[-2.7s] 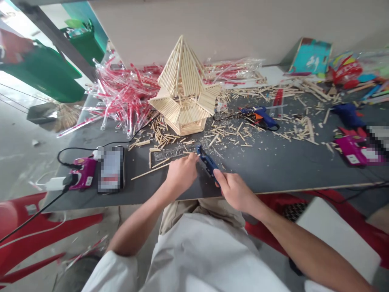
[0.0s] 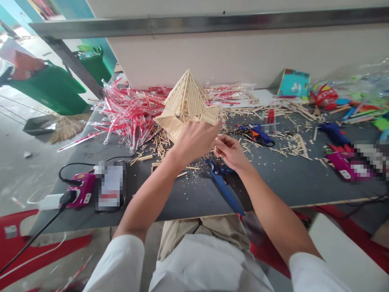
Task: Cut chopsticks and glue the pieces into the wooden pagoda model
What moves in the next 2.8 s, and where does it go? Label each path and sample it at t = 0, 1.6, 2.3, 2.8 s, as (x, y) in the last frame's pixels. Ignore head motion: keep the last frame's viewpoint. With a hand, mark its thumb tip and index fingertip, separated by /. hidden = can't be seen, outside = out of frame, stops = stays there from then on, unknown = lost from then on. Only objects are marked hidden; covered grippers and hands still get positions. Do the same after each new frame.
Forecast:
blue glue gun with orange trigger: (258, 132) (257, 131) (264, 124) (263, 69)
short wooden chopstick piece: (217, 140) (103, 111) (165, 114) hidden
left hand: (217, 137)/(217, 127) (133, 119)/(110, 87) (181, 124)/(175, 103) (184, 120)/(181, 100)
right hand: (217, 142)/(215, 143) (246, 138)/(266, 128) (255, 133)/(265, 129) (242, 91)/(262, 79)

